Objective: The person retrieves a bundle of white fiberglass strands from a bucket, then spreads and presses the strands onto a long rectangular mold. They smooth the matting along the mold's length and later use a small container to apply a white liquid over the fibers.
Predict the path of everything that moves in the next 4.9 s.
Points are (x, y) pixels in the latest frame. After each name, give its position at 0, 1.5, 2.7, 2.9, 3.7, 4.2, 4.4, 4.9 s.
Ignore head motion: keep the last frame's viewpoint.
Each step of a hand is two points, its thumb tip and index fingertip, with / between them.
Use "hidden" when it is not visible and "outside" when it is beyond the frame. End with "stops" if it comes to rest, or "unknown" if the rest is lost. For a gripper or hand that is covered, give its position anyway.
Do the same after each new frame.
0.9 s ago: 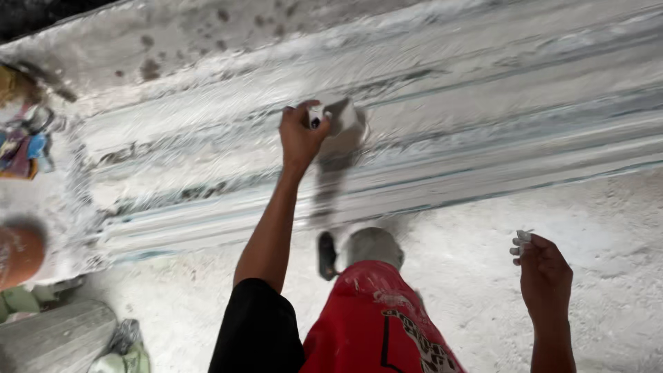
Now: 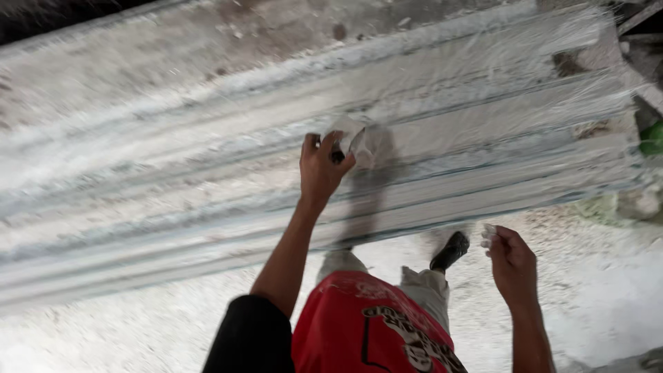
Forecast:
small white plastic scoop container: (348, 143) (585, 73) outside outside outside outside outside outside
left hand: (349, 156)/(338, 134) (589, 89)/(570, 67) outside outside outside outside outside outside
right hand: (493, 237)/(492, 228) (656, 168)/(642, 163) (158, 279)/(158, 279) (106, 283)/(107, 283) outside outside outside outside

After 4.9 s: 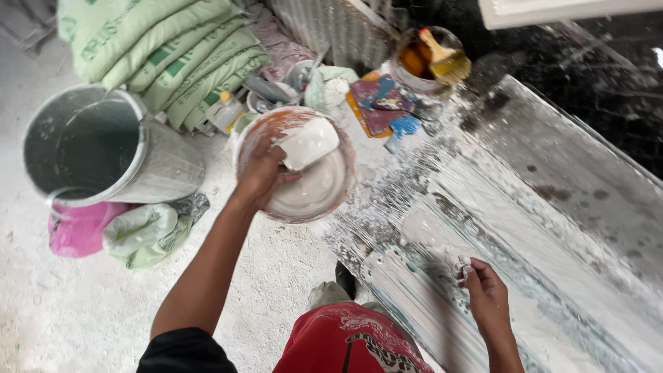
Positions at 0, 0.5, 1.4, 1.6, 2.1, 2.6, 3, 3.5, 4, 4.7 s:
small white plastic scoop container: (308, 144) (461, 144) (465, 179) (502, 207) outside outside outside outside outside outside
left hand: (282, 152)/(286, 137) (430, 143)/(438, 128) (458, 176)/(459, 162) (496, 203)/(497, 186) outside outside outside outside outside outside
right hand: (469, 269)/(465, 262) (520, 329)/(516, 319) outside/(530, 368) outside outside outside outside outside outside outside

